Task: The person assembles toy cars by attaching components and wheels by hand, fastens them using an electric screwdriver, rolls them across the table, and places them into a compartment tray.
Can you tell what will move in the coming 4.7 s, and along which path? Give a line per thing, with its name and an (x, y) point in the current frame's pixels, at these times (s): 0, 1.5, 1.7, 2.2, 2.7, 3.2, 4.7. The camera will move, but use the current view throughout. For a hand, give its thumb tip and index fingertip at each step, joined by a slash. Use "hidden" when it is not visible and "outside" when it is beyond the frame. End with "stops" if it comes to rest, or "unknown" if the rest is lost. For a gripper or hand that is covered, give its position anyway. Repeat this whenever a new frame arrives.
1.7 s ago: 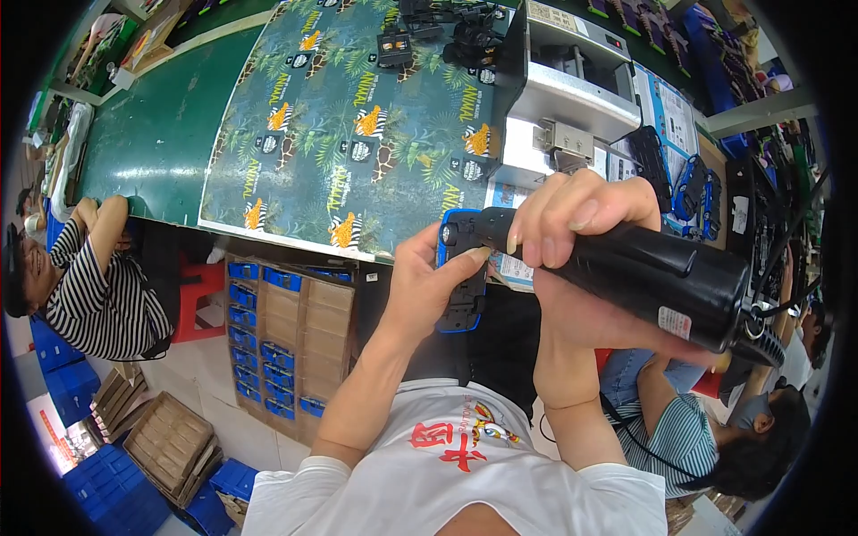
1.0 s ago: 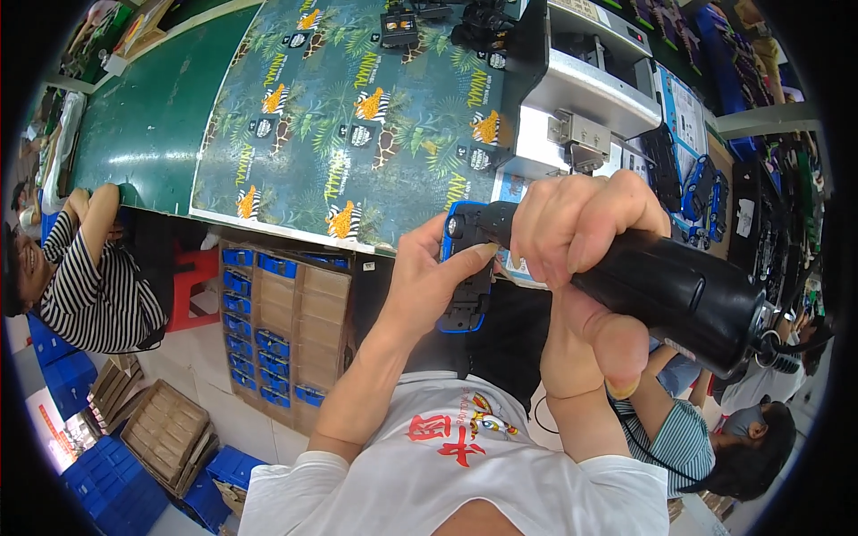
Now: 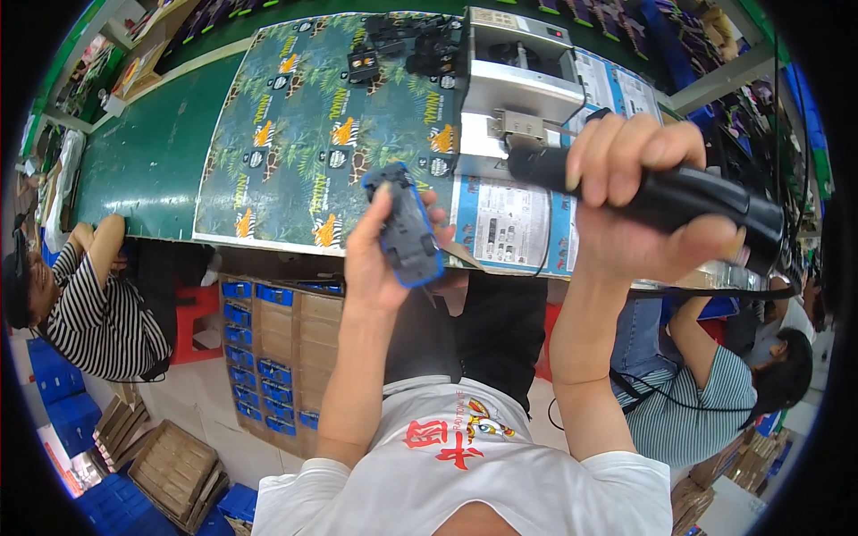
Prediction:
black electric screwdriver: (650, 192) (638, 177) (630, 158) (599, 127) (572, 242) (552, 254) (619, 226)
blue toy car: (404, 225) (420, 219) (418, 221) (419, 219) (423, 218) (424, 219) (224, 150)
left hand: (391, 197)/(409, 185) (440, 225)/(421, 181) (439, 227)/(422, 184) (440, 225)/(423, 183) (443, 223)/(427, 183) (442, 220)/(429, 185) (203, 198)/(157, 190)
right hand: (734, 275)/(654, 160) (719, 175)/(657, 142) (654, 129)/(608, 121) (604, 76)/(570, 106) (636, 247)/(556, 218) (543, 298)/(519, 250) (653, 221)/(621, 205)

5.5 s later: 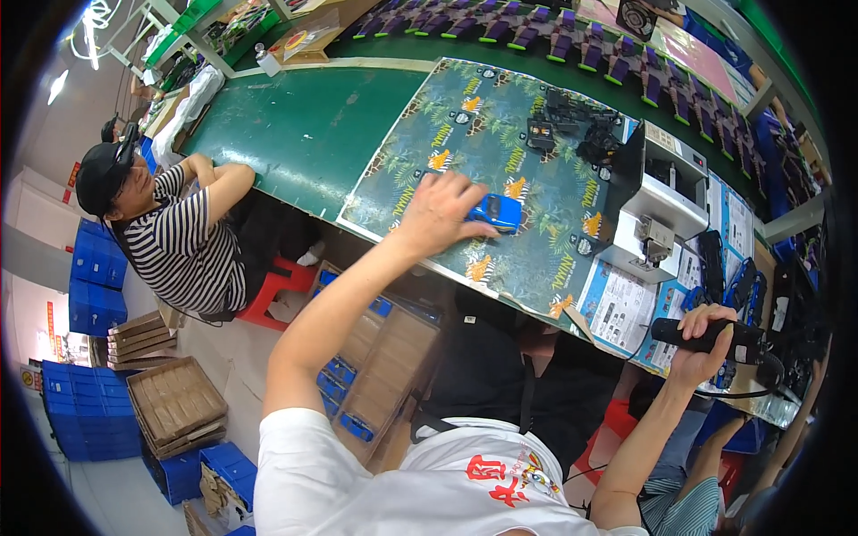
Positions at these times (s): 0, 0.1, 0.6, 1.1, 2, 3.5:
black electric screwdriver: (708, 336) (706, 338) (710, 340) (715, 319) stops
blue toy car: (483, 209) (454, 201) (405, 196) (463, 234) (491, 248) (473, 236)
left hand: (491, 236)/(481, 194) (458, 226)/(450, 183) (390, 186)/(415, 196) (449, 219)/(480, 218) (504, 249)/(504, 228) (455, 216)/(485, 221)
right hand: (729, 330)/(713, 318) (726, 332)/(711, 320) (724, 329)/(714, 314) (673, 347)/(690, 339) (526, 264)/(533, 239) (515, 288)/(505, 265)

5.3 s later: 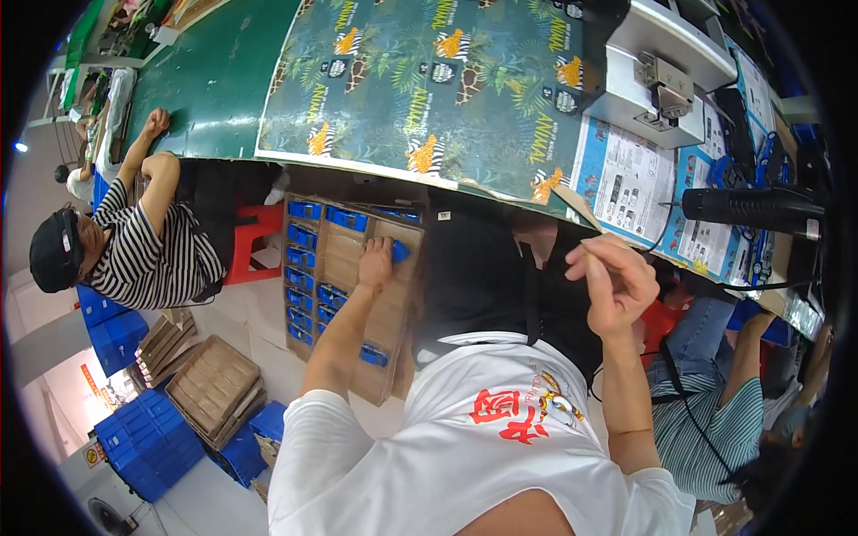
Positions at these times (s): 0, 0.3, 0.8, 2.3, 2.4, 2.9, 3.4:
black electric screwdriver: (751, 208) (751, 208) (755, 240) (788, 145) (791, 122) hidden (787, 213)
blue toy car: (389, 249) (383, 269) hidden (403, 272) stops
blue toy car: (731, 174) (731, 174) (731, 174) (533, 159) (548, 160) (580, 177) (588, 191)
left hand: (392, 266)/(390, 242) (377, 282)/(381, 257) (565, 189)/(571, 172) (494, 106)/(536, 102) (531, 117)/(554, 113) (595, 157)/(589, 136) (610, 179)/(604, 156)
right hand: (591, 258)/(584, 243) (681, 285)/(690, 268) (740, 224)/(758, 213) (761, 69)/(773, 78) unknown

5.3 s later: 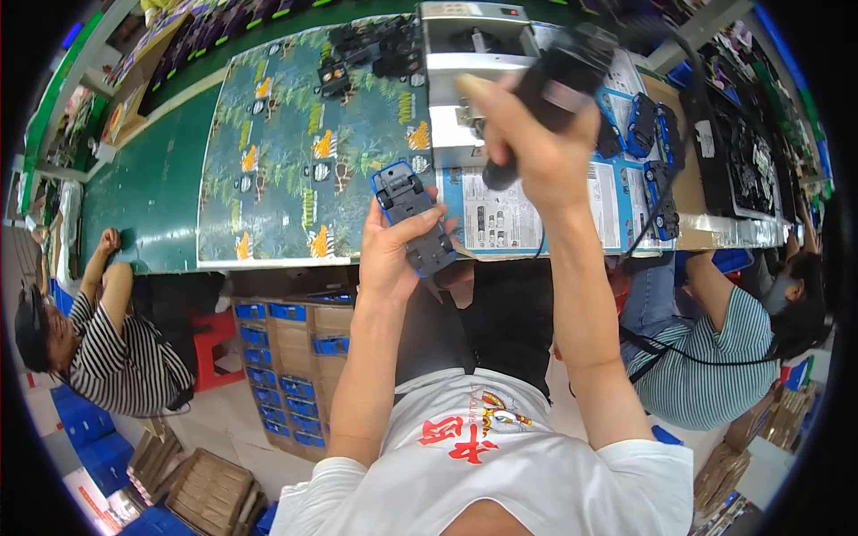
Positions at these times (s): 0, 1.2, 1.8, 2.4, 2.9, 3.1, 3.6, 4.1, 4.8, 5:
black electric screwdriver: (550, 100) (557, 136) (549, 254) (527, 274) (603, 258) (633, 217) (626, 191) (689, 293) (701, 294) (700, 294)
blue toy car: (413, 220) (414, 223) (409, 222) (403, 223) (392, 211) (355, 171) (134, 216) hidden hidden hidden
blue toy car: (607, 134) (607, 134) (607, 134) (607, 134) (607, 134) (607, 134) (607, 134) (607, 134) (604, 132) (611, 151)
left hand: (432, 215)/(412, 185) (438, 213)/(416, 182) (440, 208)/(417, 178) (428, 197)/(423, 182) (328, 175)/(405, 155) (406, 185)/(373, 138) (253, 246)/(202, 212) (599, 173)/(590, 129) (609, 138)/(573, 102) (606, 170)/(585, 137)
right hand: (466, 94)/(481, 109) (525, 93)/(520, 118) (543, 249)/(522, 226) (477, 315)/(510, 259) (669, 307)/(618, 243) (621, 208)/(624, 190) (630, 204)/(615, 137) (646, 306)/(651, 279) (657, 308)/(663, 287) (660, 305)/(663, 285)

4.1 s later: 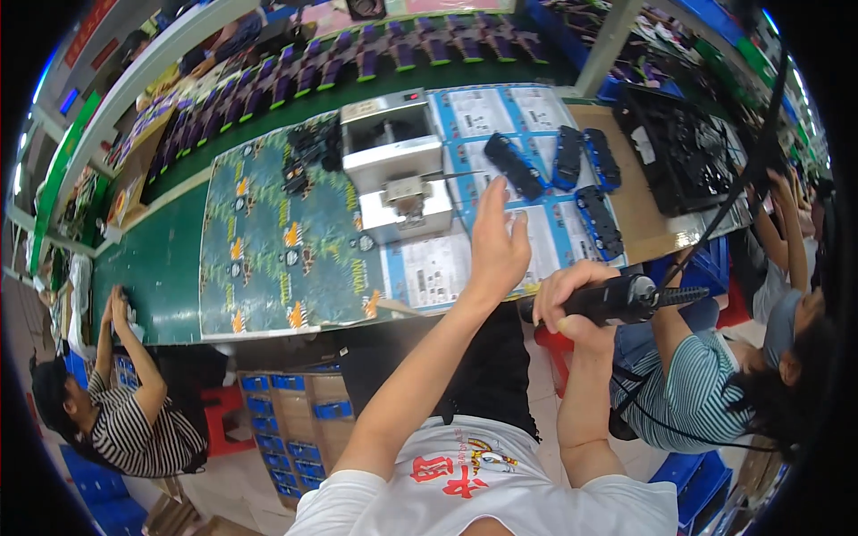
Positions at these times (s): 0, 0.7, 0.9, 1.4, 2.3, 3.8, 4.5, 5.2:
black electric screwdriver: (603, 300) (629, 298) (626, 298) (599, 301) (424, 166) (387, 245) (446, 164) (403, 269)
blue toy car: (513, 166) (531, 175) (539, 191) (539, 219) (340, 293) (333, 303) (317, 293) (311, 297)
left hand: (520, 216)/(502, 180) (536, 179)/(498, 156) (539, 210)/(515, 185) (545, 225)/(522, 207) (355, 272)/(359, 264) (378, 280)/(377, 266) (353, 289)/(341, 253) (358, 286)/(340, 253)
right hand: (556, 324)/(560, 299) (579, 323)/(584, 302) (581, 319)/(584, 300) (557, 319)/(562, 307) (368, 161)/(393, 154) (333, 247)/(360, 236) (394, 156)/(412, 149) (375, 271)/(389, 257)

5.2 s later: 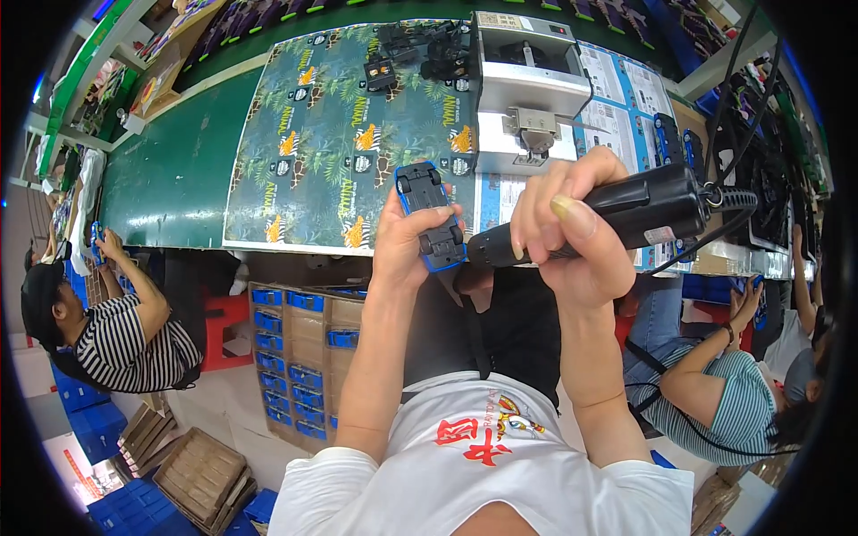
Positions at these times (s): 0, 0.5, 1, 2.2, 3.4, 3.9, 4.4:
black electric screwdriver: (597, 218) (564, 220) (554, 224) (659, 237) (712, 362) (640, 210) (642, 181)
blue toy car: (430, 217) (419, 207) (412, 216) (132, 211) (132, 211) (132, 211) hidden
blue toy car: hidden hidden hidden hidden (585, 265) (479, 279) (482, 265)
left hand: (447, 214)/(427, 171) (448, 209)/(433, 176) (437, 202)/(435, 181) (312, 238)/(278, 201) (586, 246)/(586, 234) (501, 266)/(494, 245) (501, 257)/(494, 233)
right hand: (566, 210)/(572, 198) (499, 233)/(525, 222) (471, 245)/(502, 227) (656, 213)/(659, 214) (701, 381)/(713, 355) (611, 187)/(632, 158) (499, 277)/(530, 223)

